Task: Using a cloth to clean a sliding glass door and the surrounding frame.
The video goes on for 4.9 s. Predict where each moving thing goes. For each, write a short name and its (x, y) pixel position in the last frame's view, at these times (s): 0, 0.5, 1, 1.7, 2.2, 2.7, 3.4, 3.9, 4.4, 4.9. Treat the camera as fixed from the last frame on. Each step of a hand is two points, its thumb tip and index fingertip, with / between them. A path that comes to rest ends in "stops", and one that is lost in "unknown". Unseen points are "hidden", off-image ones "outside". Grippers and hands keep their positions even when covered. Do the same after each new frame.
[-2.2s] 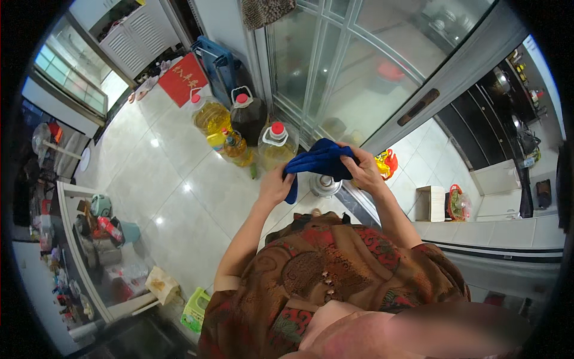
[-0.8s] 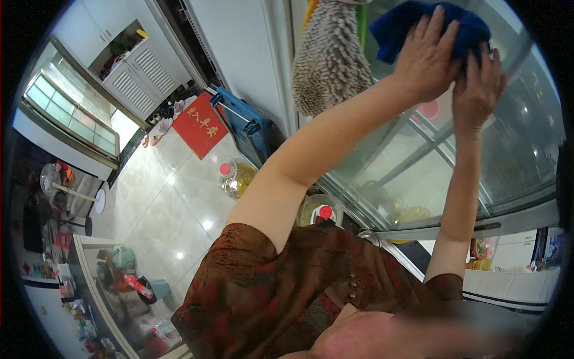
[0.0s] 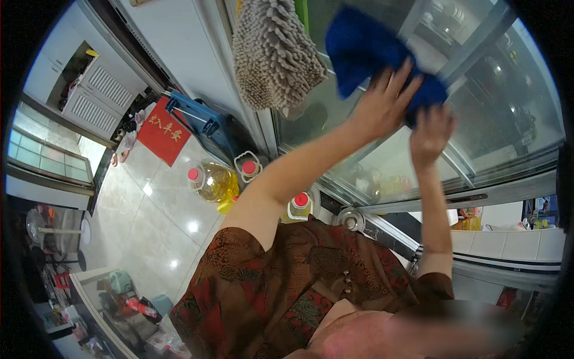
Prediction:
blue cloth: (377, 58) (367, 137) (318, 190) (165, 248) (124, 218) (90, 213) (65, 192) (64, 175) (74, 158) (80, 138)
left hand: (400, 105)/(412, 77) (372, 153)/(373, 132) (311, 176)/(312, 171) (154, 253)/(156, 246) (116, 223)/(120, 218) (85, 214)/(88, 210) (61, 193)/(63, 191) (61, 174)/(63, 172) (71, 160)/(72, 161) (79, 139)/(81, 141)
right hand: (419, 116)/(419, 105) (383, 158)/(385, 147) (328, 185)/(325, 173) (183, 249)/(175, 238) (126, 206)/(128, 205) (90, 203)/(91, 203) (68, 195)/(68, 188) (65, 175)/(66, 172) (75, 153)/(77, 155) (81, 137)/(84, 135)

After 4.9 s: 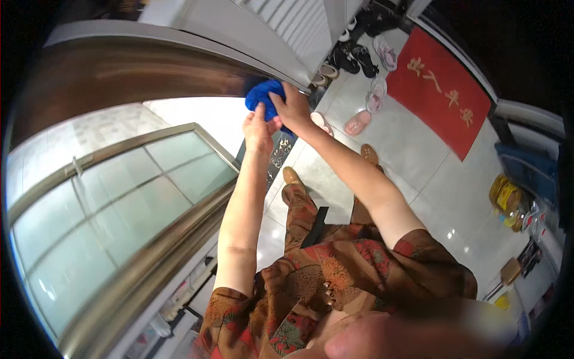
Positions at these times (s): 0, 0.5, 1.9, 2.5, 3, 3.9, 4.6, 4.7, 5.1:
blue cloth: (266, 98) (282, 99) (286, 99) (268, 100) (266, 102) (83, 78) (245, 111) (210, 145) (145, 221)
left hand: (264, 104)/(268, 107) (278, 102)/(280, 104) (277, 106)/(281, 105) (260, 107)/(263, 105) (259, 108)/(263, 105) (75, 89)/(84, 84) (238, 111)/(240, 107) (199, 152)/(202, 146) (151, 252)/(140, 252)
right hand: (274, 95)/(281, 88) (288, 98)/(291, 90) (289, 99)/(295, 93) (276, 100)/(280, 92) (273, 102)/(277, 95) (99, 93)/(82, 67) (249, 113)/(252, 95) (212, 146)/(207, 133) (146, 225)/(142, 214)

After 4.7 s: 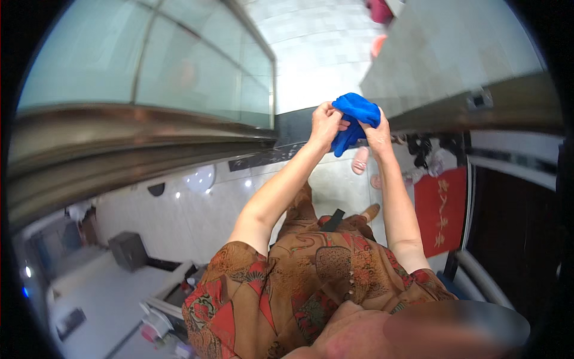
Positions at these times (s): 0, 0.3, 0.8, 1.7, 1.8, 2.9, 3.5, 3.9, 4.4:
blue cloth: (354, 115) (238, 96) (206, 115) (153, 62) (138, 62) (91, 122) (29, 192) (83, 176) (55, 188)
left hand: (343, 108)/(342, 106) (214, 134)/(197, 119) (143, 155)/(137, 148) (128, 108)/(114, 97) (123, 112)/(107, 101) (79, 178)/(58, 163) (68, 238)/(47, 229) (74, 233)/(38, 244) (84, 225)/(41, 236)
right hand: (357, 118)/(363, 107) (239, 102)/(240, 86) (193, 139)/(195, 124) (157, 79)/(154, 46) (145, 81)/(140, 50) (89, 135)/(68, 111) unknown

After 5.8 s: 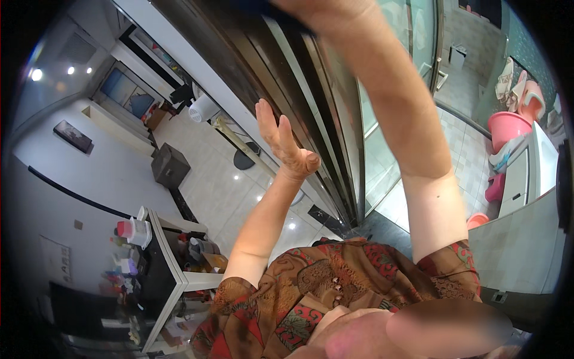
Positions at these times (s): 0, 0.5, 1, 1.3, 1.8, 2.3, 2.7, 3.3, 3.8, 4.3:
blue cloth: hidden (329, 134) (345, 90) (360, 75) (399, 88) (379, 142) (366, 163) (387, 165) (377, 191) (375, 194)
left hand: (314, 157)/(278, 115) (307, 158)/(265, 110) (346, 142)/(334, 127) (343, 147)/(337, 136) (342, 159)/(339, 144) (346, 148)/(342, 134) (368, 175)/(369, 161) (395, 177)/(393, 164) (401, 177)/(396, 162) (394, 204)/(401, 196)

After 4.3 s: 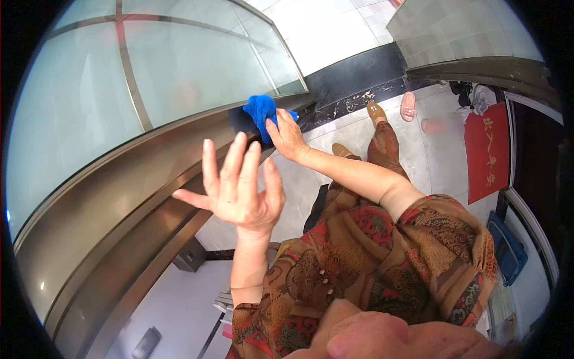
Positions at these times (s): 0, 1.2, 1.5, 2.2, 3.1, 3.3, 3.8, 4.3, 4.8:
blue cloth: (264, 115) (306, 99) (294, 85) (255, 77) (208, 76) (221, 124) (178, 144) (82, 165) (36, 211)
left hand: (265, 159)/(257, 143) (304, 122)/(294, 108) (309, 122)/(298, 112) (286, 117)/(273, 94) (210, 167)/(194, 163) (213, 178)/(200, 176) (218, 174)/(205, 172) (172, 172)/(157, 174) (127, 158)/(113, 164)
right hand: (267, 122)/(271, 114) (307, 101)/(310, 105) (291, 85)/(294, 87) (250, 83)/(253, 72) (203, 80)/(206, 67) (220, 132)/(220, 117) (182, 151)/(171, 132) (90, 167)/(77, 160) (40, 210)/(25, 219)

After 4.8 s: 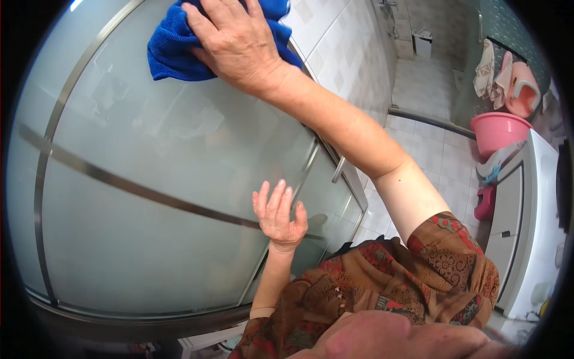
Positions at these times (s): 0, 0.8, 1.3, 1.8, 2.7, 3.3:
blue cloth: (206, 40) (241, 47) (190, 3) (258, 87) (327, 170) (336, 178)
left hand: (295, 201)/(288, 188) (294, 194)/(291, 183) (303, 188)/(299, 177) (303, 189)/(299, 179) (321, 189)/(316, 170) (336, 187)/(327, 164)
right hand: (201, 48)/(199, 8) (249, 51)/(247, 8) unknown

